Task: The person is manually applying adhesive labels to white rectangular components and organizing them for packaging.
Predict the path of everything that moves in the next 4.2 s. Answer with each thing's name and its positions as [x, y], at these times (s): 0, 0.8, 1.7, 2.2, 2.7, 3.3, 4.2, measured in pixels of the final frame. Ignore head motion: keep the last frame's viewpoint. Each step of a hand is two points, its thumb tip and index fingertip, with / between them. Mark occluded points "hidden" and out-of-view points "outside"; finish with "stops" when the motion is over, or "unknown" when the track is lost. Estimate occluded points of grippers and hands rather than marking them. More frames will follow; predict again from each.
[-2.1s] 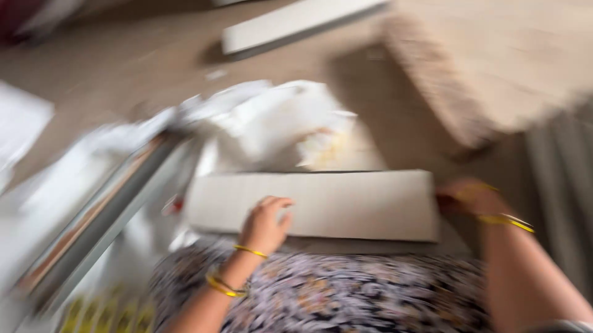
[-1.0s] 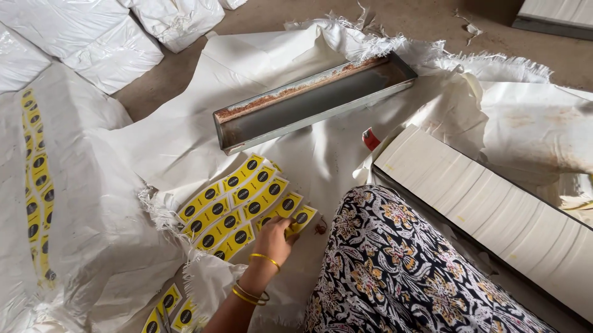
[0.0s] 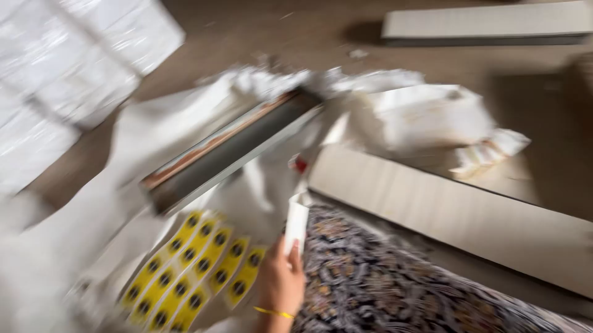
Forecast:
yellow printed label: [296, 227] outside outside outside outside outside outside
left hand: [299, 245]/[296, 244] outside outside outside outside outside outside
right hand: [578, 246]/[554, 250] outside outside outside outside outside outside

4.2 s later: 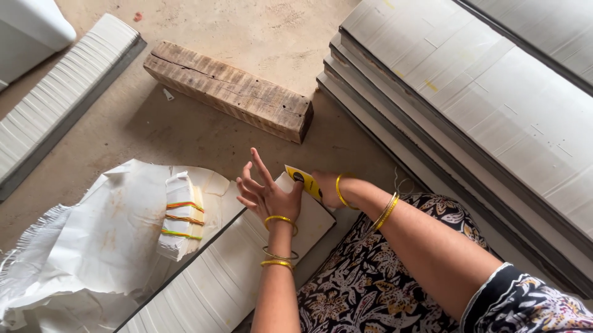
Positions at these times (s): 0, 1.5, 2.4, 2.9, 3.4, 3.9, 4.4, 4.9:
yellow printed label: [309, 186] [314, 192] [314, 195] [317, 197] [310, 194] stops
left hand: [304, 183]/[250, 150] [306, 185]/[251, 154] [303, 181]/[252, 154] [306, 179]/[252, 152] [301, 182]/[248, 152] [308, 190]/[242, 163] [307, 189]/[244, 166] [309, 187]/[250, 164]
right hand: [326, 200]/[316, 183] [331, 209]/[331, 203] [297, 174]/[299, 170] [297, 176]/[296, 173] [314, 200]/[320, 196] [326, 202]/[325, 198] [331, 188]/[326, 186] [295, 175]/[297, 174]

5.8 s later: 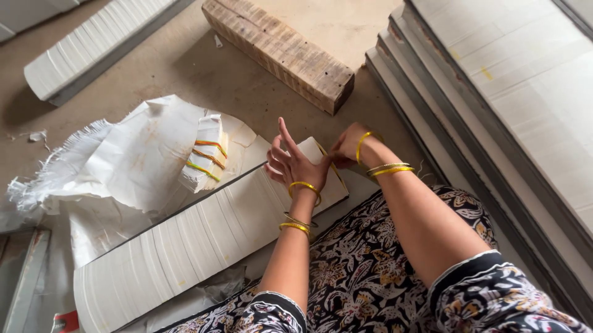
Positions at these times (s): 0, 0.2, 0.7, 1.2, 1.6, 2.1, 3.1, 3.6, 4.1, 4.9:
rubber-banded bundle of paper blanks: [207, 154] [207, 154] [207, 154] [207, 154] [207, 154] [208, 153] [335, 141] [355, 181] [320, 147] [208, 132]
left hand: [332, 156]/[278, 121] [329, 161]/[277, 122] [330, 161]/[279, 122] [331, 163]/[279, 124] [313, 197]/[290, 157] [223, 159]/[194, 134] [346, 172]/[352, 135] [343, 196]/[367, 171] [330, 163]/[331, 127] [268, 145]/[244, 114]
right hand: [329, 154]/[330, 153] [336, 167]/[336, 164] [344, 175]/[348, 175] [343, 177]/[346, 179] [352, 178]/[351, 179] [340, 129]/[348, 132] [392, 59]/[389, 72] [404, 49]/[396, 63] [384, 62]/[377, 75] [341, 96]/[343, 106]

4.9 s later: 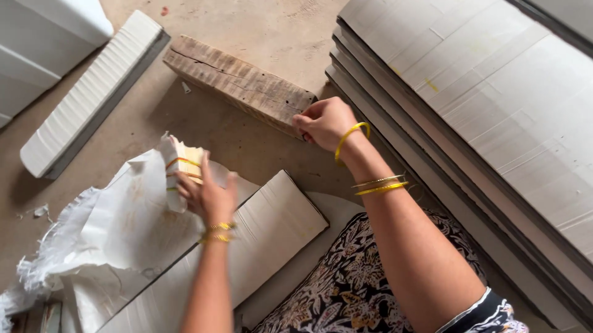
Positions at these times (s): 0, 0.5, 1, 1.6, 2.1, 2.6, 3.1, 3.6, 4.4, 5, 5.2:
metal tray filled with white paper blanks: [213, 273] [213, 273] [213, 273] [233, 269] [236, 273] [217, 277] [246, 267] [238, 280] stops
rubber-banded bundle of paper blanks: [184, 173] [223, 168] [223, 168] [223, 168] [223, 168] [223, 168] [223, 168] [216, 174] [119, 306] outside outside
left hand: [241, 176]/[210, 152] [306, 195]/[266, 160] [299, 197]/[263, 173] outside outside outside outside [130, 331]/outside outside outside outside
right hand: [294, 118]/[301, 127] [298, 168]/[303, 164] [297, 191]/[300, 191] [323, 178]/[326, 176] [300, 188]/[329, 180] [296, 194]/[313, 154] [309, 192]/[327, 156] [196, 189]/[221, 146] [117, 331]/[116, 302] [269, 173]/[263, 143] [284, 137]/[283, 97]

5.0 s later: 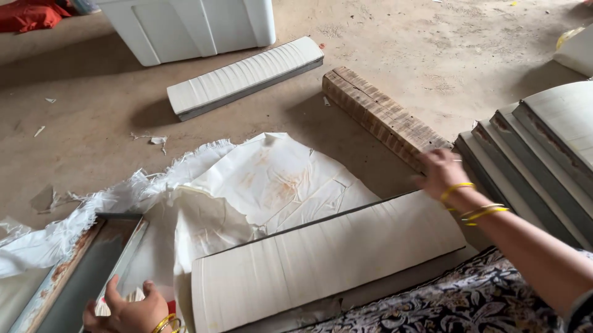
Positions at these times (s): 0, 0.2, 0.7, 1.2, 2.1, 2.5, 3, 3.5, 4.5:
metal tray filled with white paper blanks: [329, 264] [329, 264] [329, 264] [329, 264] [329, 241] [318, 233] [305, 163] [290, 138] [280, 98]
rubber-banded bundle of paper blanks: [128, 303] [112, 330] stops
wooden block: [387, 120] [381, 119] [385, 132] [425, 125] stops
left hand: [146, 287]/[113, 284] [156, 284]/[142, 280] [161, 297]/[153, 290] [178, 283]/[168, 288] [216, 287]/[192, 300] [198, 274]/[176, 279] [201, 193]/[181, 200] [232, 175]/[214, 159] [228, 128]/[233, 110]
right hand: [409, 182]/[415, 158] [422, 164]/[439, 135] [401, 158]/[414, 126] [424, 176]/[434, 150] [414, 205]/[432, 190] [405, 200]/[427, 186] [387, 141]/[402, 145] [362, 137]/[378, 114] [343, 93]/[349, 94]

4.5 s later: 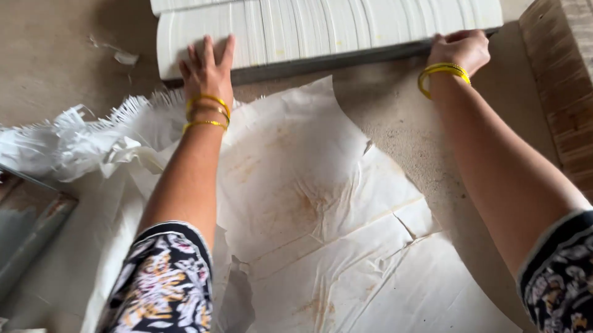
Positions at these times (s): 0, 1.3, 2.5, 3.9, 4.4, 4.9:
metal tray filled with white paper blanks: [329, 32] [323, 64] stops
wooden block: [563, 93] [563, 93] [524, 126] hidden hidden [523, 126]
left hand: [221, 76]/[233, 40] outside outside outside outside outside
right hand: [457, 37]/[466, 40] outside/[412, 325] outside unknown

